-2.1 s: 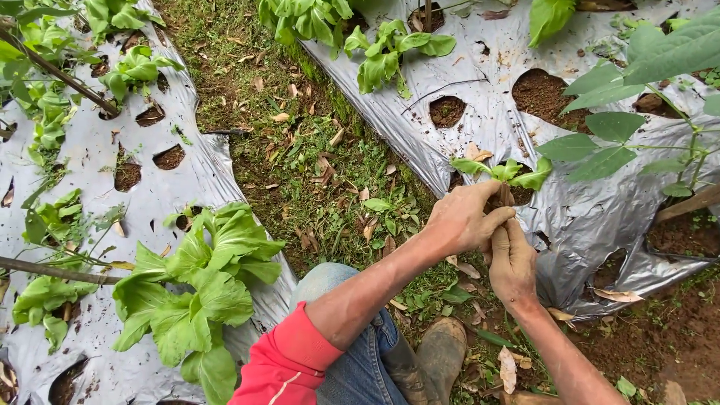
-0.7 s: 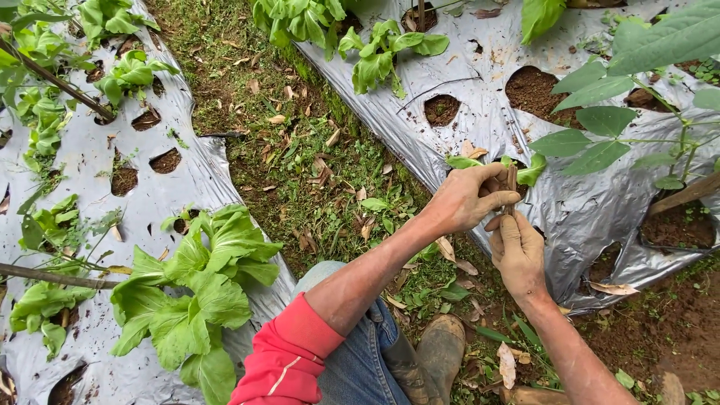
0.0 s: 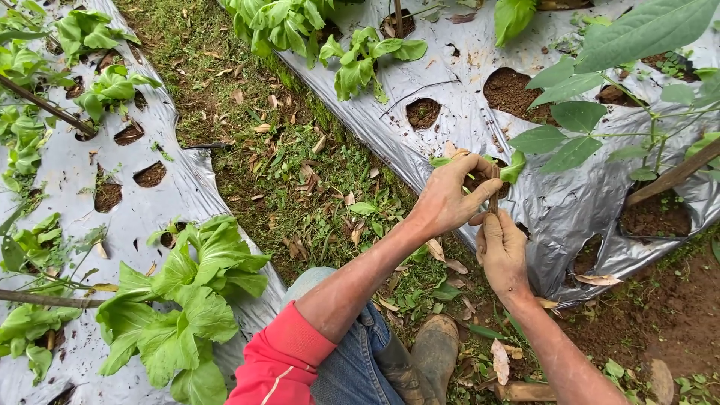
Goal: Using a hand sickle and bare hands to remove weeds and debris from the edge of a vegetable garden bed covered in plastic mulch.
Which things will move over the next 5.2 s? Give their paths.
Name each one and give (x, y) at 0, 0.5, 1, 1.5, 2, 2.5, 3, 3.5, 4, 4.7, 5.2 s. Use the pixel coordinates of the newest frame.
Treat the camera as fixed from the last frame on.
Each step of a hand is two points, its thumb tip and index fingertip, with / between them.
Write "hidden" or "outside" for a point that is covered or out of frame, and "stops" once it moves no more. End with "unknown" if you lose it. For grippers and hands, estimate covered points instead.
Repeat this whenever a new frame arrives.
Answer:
thin brown dried pod strip: (494, 194) (491, 199) (489, 200) (485, 200) (486, 203) (489, 204) (507, 199) (481, 181) (593, 228) (545, 192) (590, 223)
left hand: (498, 182)/(493, 176) (501, 180)/(487, 181) (501, 176)/(488, 179) (496, 170)/(486, 179) (507, 184)/(489, 182) (503, 185)/(492, 199) (514, 186)/(510, 186) (473, 155)/(474, 162) (562, 262)/(559, 255) (510, 179)/(514, 176) (542, 236)/(534, 244)
right hand: (490, 215)/(471, 223) (488, 217)/(469, 226) (488, 217)/(469, 227) (484, 219)/(466, 229) (487, 218)/(470, 231) (500, 209)/(482, 236) (518, 204)/(502, 214) (509, 206)/(496, 214) (648, 185)/(621, 203) (614, 200)/(579, 208) (691, 205)/(635, 234)

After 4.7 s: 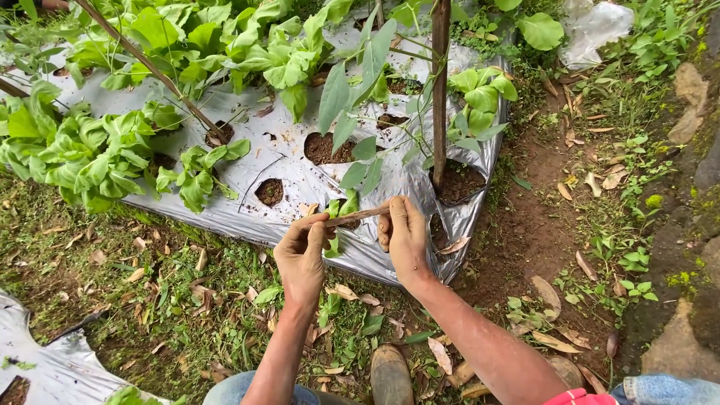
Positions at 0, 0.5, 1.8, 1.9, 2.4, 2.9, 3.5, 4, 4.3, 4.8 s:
thin brown dried pod strip: (353, 216) (386, 223) (493, 162) (482, 165) hidden hidden hidden hidden hidden hidden
small green weed sprig: hidden hidden hidden hidden hidden hidden hidden hidden (594, 237) (583, 257)
left hand: (322, 221)/(327, 216) (365, 248)/(369, 256) (394, 267)/(389, 243) (400, 268)/(395, 244) (401, 287)/(400, 262) (411, 311)/(412, 288) (446, 343)/(444, 325) (445, 322)/(420, 311) (453, 318)/(419, 310) (448, 322)/(424, 312)
right hand: (397, 198)/(384, 214) (423, 183)/(412, 215) (483, 160)/(483, 159) (470, 170)/(470, 169) (480, 254)/(491, 243) (525, 312)/(552, 315) (527, 243)/(548, 245) (609, 235)/(602, 214) (610, 246)/(608, 226) (601, 270)/(604, 277)

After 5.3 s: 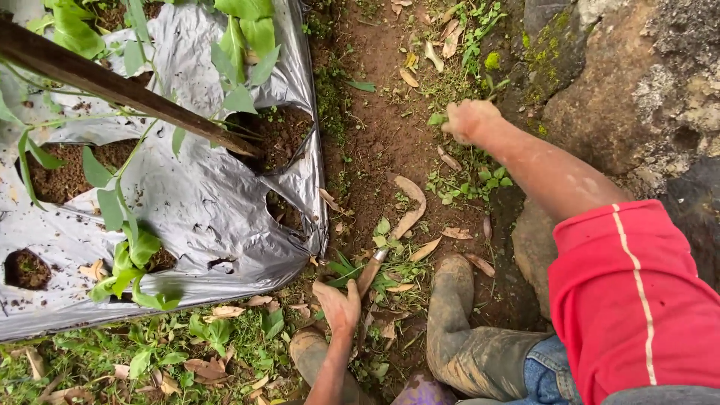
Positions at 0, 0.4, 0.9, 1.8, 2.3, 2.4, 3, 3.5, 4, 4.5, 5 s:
small green weed sprig: (440, 119) (441, 138) (440, 144) hidden hidden hidden hidden hidden hidden hidden hidden
leafy green weed clump: (459, 189) (459, 189) (459, 189) (440, 186) (404, 140) (431, 177) (427, 187) hidden hidden hidden hidden
left hand: (354, 283)/(323, 280) (354, 280)/(320, 279) (380, 277)/(344, 263) (388, 280)/(359, 260) stops
right hand: (459, 126)/(455, 126) (451, 159)/(455, 152) (469, 150)/(472, 149) (480, 192)/(467, 185) (435, 158)/(441, 162) (455, 188)/(475, 183) (456, 200)/(460, 205) (486, 146)/(499, 146) (479, 183)/(483, 180) stops

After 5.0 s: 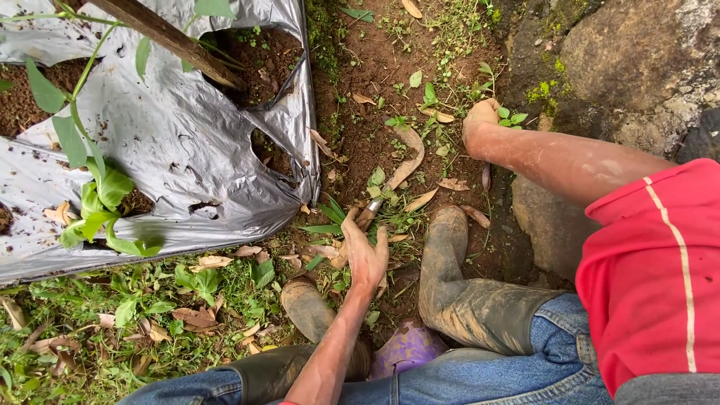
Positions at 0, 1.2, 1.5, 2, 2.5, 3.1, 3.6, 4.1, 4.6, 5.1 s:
hand sickle with wooden handle: (375, 205) (376, 209) (379, 204) (379, 175) (437, 105) (438, 99) (419, 121) (428, 93) (415, 104) (472, 39)
left hand: (382, 229)/(357, 209) (365, 245)/(351, 235) (369, 243)/(356, 238) (374, 222)/(358, 213) (341, 240)/(293, 247) (349, 236)/(299, 246) (350, 236)/(299, 246) (361, 240)/(331, 259) (352, 242)/(298, 253) (352, 240)/(298, 251)
right hand: (480, 135)/(488, 134) (453, 135)/(447, 126) (431, 187)/(437, 187) (382, 149)/(384, 152) (443, 100)/(447, 99) (436, 89)/(449, 92) (421, 105)/(432, 112) (429, 77)/(435, 77) (416, 92)/(414, 92) (469, 29)/(467, 31)

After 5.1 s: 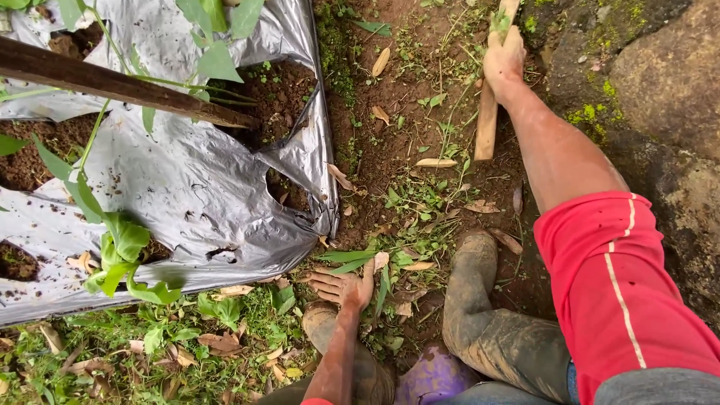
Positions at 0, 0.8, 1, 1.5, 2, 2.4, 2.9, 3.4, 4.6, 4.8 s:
hand sickle with wooden handle: (498, 47) (476, 133) (467, 151) (496, 66) (498, 79) (474, 140) (482, 51) (469, 135) (489, 86) (463, 196)
right hand: (496, 37)/(493, 38) (469, 126)/(473, 129) (455, 147)/(462, 151) (488, 53)/(493, 56) (490, 69)/(493, 77) (467, 126)/(471, 135) (470, 34)/(477, 43) (441, 127)/(453, 129) (481, 80)/(480, 91) (449, 179)/(453, 189)

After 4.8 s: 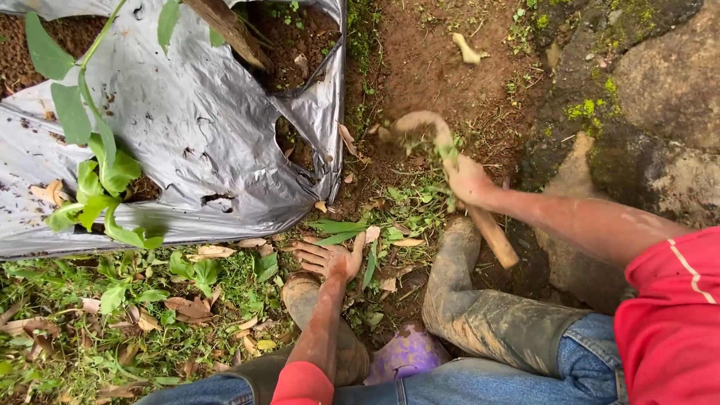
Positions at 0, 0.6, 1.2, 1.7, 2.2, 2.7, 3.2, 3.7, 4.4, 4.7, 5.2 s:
hand sickle with wooden handle: (457, 174) (484, 118) stops
bunch of cut weeds and dry leaves: (412, 209) (412, 209) (375, 237) (316, 255) (213, 269) (192, 283) stops
left hand: (366, 233)/(306, 237) (367, 235)/(305, 238) (379, 269)/(358, 233) (311, 275)/(302, 249) (243, 254)/(203, 250) (331, 259)/(305, 237) (348, 272)/(345, 256) (336, 266)/(332, 256) stops
right hand: (446, 155)/(447, 168) (421, 142)/(426, 120) (380, 236)/(392, 218) (311, 258)/(320, 243) (352, 212)/(349, 204) (385, 176)/(385, 166) (359, 149)/(366, 137) (381, 138)/(381, 139) (373, 106)/(376, 100) (391, 115)/(394, 97) (365, 114)/(373, 108)

